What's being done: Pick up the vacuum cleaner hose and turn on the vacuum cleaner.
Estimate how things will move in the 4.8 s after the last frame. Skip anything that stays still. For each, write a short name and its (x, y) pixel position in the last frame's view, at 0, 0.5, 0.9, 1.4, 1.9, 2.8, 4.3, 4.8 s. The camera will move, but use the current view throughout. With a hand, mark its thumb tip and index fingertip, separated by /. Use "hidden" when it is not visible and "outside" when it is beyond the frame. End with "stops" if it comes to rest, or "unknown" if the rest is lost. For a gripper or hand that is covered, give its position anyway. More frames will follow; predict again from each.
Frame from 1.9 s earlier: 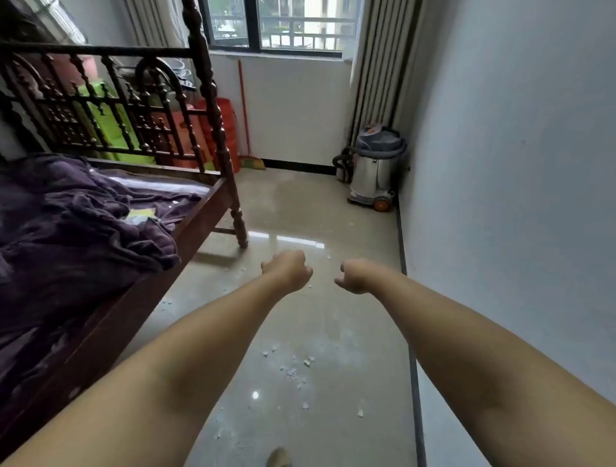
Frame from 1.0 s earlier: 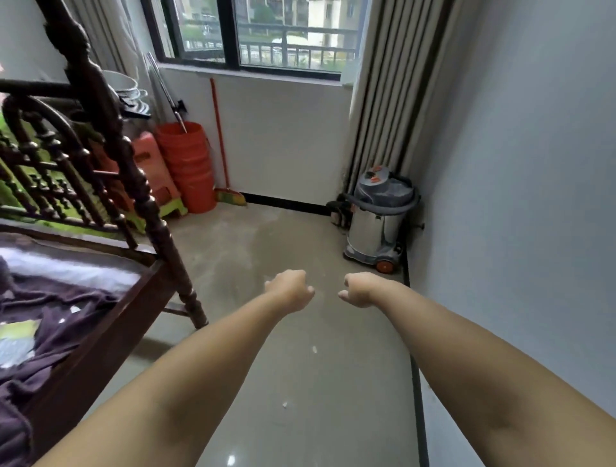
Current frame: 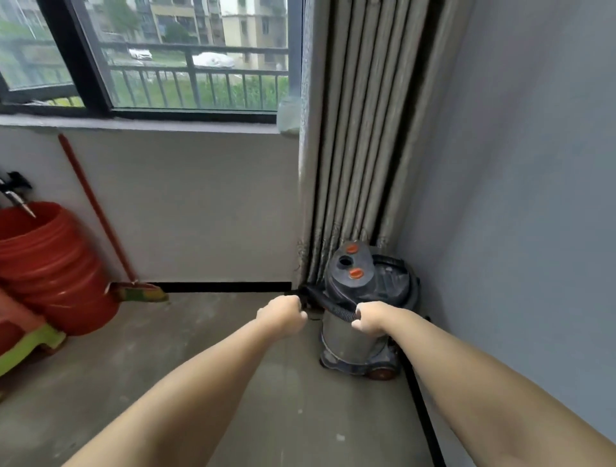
grey canister vacuum cleaner: (364, 299) (364, 299) (364, 299) (361, 305) (355, 316) (363, 397) outside outside
ribbed vacuum hose with black and orange nozzle: (339, 312) (339, 312) (339, 312) (317, 314) (303, 318) (288, 407) outside outside
left hand: (300, 310)/(297, 311) (309, 242)/(307, 246) (339, 236)/(337, 241) (364, 244)/(358, 244) (360, 253)/(359, 254) (357, 322)/(355, 315) (375, 418)/(372, 400) (350, 412)/(360, 408)
right hand: (352, 319)/(360, 314) (352, 255)/(358, 260) (372, 254)/(372, 263) (385, 255)/(383, 264) (385, 266)/(379, 272) (394, 335)/(388, 339) (420, 440)/(425, 449) outside

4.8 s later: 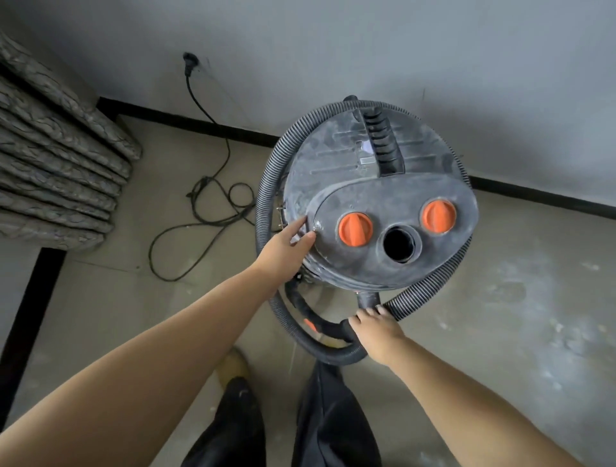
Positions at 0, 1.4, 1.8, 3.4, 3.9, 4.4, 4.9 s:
grey canister vacuum cleaner: (373, 200) (352, 205) stops
ribbed vacuum hose with black and orange nozzle: (371, 323) (528, 274) (561, 253) outside outside outside outside
left hand: (313, 230)/(305, 212) (568, 365)/(542, 303) (581, 343)/(550, 286) outside outside outside/(340, 437) outside
right hand: (365, 328)/(354, 312) (593, 282)/(546, 253) (595, 176)/(582, 185) unknown

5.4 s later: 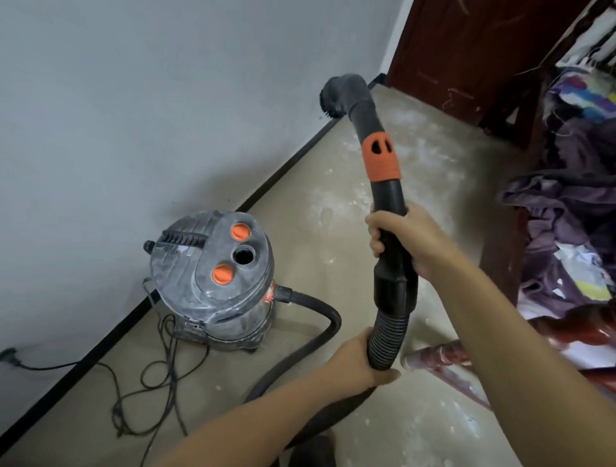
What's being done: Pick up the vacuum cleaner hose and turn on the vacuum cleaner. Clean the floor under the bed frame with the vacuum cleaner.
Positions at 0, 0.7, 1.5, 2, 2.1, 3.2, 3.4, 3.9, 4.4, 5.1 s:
ribbed vacuum hose with black and orange nozzle: (394, 308) (310, 279) (293, 303) (294, 309) (292, 310) (268, 326) (272, 330) (312, 338) outside outside
left hand: (401, 372)/(390, 343) (305, 330)/(301, 321) (245, 229)/(253, 226) (240, 232)/(248, 235) (240, 229)/(249, 229) (212, 267)/(231, 270) (215, 266)/(233, 269) (285, 394)/(299, 388) outside outside
right hand: (364, 223)/(372, 216) (312, 225)/(320, 224) (304, 258)/(308, 259) (306, 263)/(310, 264) (303, 263)/(307, 265) (282, 273)/(287, 274) (287, 275)/(291, 276) (324, 273)/(325, 279) outside outside

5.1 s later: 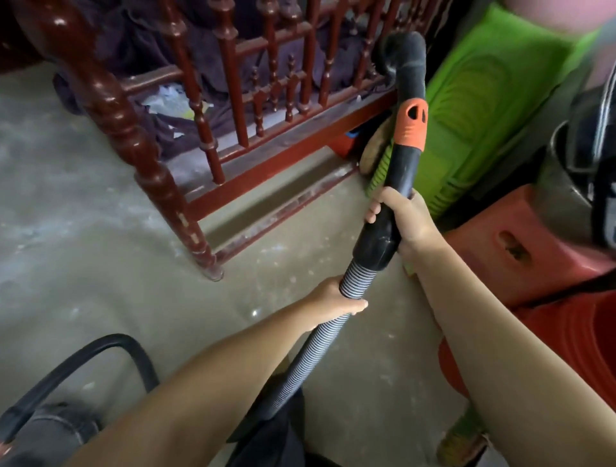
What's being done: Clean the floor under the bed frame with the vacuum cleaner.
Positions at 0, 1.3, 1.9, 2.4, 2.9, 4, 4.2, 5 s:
ribbed vacuum hose with black and orange nozzle: (366, 262) (364, 219) (349, 230) (345, 230) (342, 224) (343, 211) (344, 218) (347, 232)
left hand: (364, 307)/(358, 303) (366, 235)/(360, 235) (351, 243)/(346, 244) (349, 243)/(346, 244) (345, 236)/(342, 237) (342, 228)/(336, 226) (346, 236)/(339, 234) (354, 251)/(347, 248)
right hand: (371, 200)/(380, 200) (362, 200)/(363, 200) (348, 212)/(350, 211) (338, 211)/(341, 211) (338, 205)/(340, 205) (344, 194)/(346, 195) (342, 201)/(345, 201) (337, 213)/(340, 213)

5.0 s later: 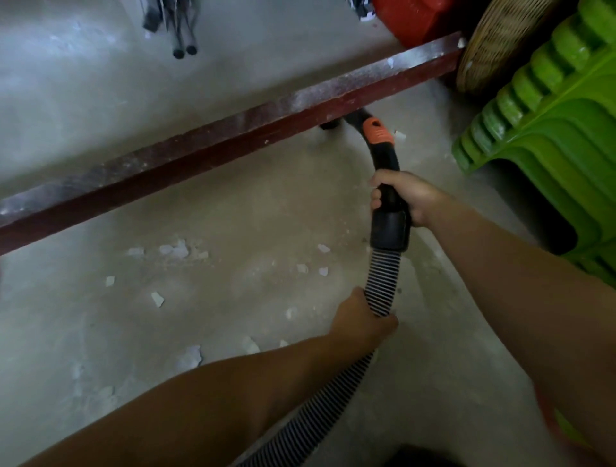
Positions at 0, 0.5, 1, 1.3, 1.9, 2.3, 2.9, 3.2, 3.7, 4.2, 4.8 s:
ribbed vacuum hose with black and orange nozzle: (387, 248) (414, 262) (400, 238) (387, 195) (349, 231) (316, 248) (297, 288) (230, 314) (164, 371) (146, 392) (116, 337)
left hand: (395, 315)/(375, 296) (410, 337)/(392, 317) (387, 302)/(371, 286) (369, 249)/(355, 236) (351, 292)/(332, 278) (319, 312)/(302, 300) (288, 362)/(274, 351) (242, 391)/(236, 382) (200, 435)/(191, 433) (198, 446)/(190, 446) (124, 403)/(120, 399)
right hand: (367, 182)/(377, 183) (405, 195)/(415, 196) (406, 177)/(415, 180) (401, 143)/(409, 149) (347, 173)/(356, 173) (317, 184)/(325, 190) (304, 219)/(311, 225) (223, 240)/(229, 240) (131, 303)/(136, 300) (80, 337)/(81, 332) (124, 271)/(125, 276)

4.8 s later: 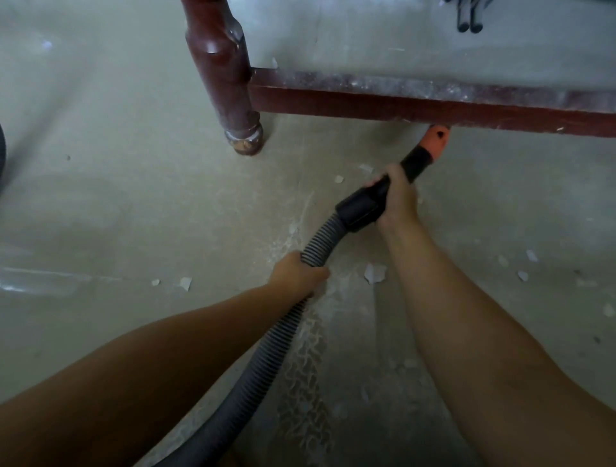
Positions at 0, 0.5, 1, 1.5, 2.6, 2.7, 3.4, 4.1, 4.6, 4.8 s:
ribbed vacuum hose with black and orange nozzle: (344, 220) (317, 257) (404, 279) (440, 297) (461, 237) (504, 223) (377, 227) (579, 254) outside outside
left hand: (325, 270)/(313, 267) (324, 322)/(316, 321) (404, 346)/(389, 341) (431, 364)/(417, 353) (436, 285)/(419, 273) (467, 262)/(454, 252) (380, 283)/(367, 282) (541, 298)/(523, 289) (582, 292)/(563, 281) (602, 276)/(585, 271)
right hand: (377, 174)/(382, 177) (298, 190)/(303, 193) (415, 207)/(422, 211) (446, 222)/(456, 226) (490, 185)/(502, 193) (546, 182)/(557, 192) (386, 170)/(388, 175) outside outside outside

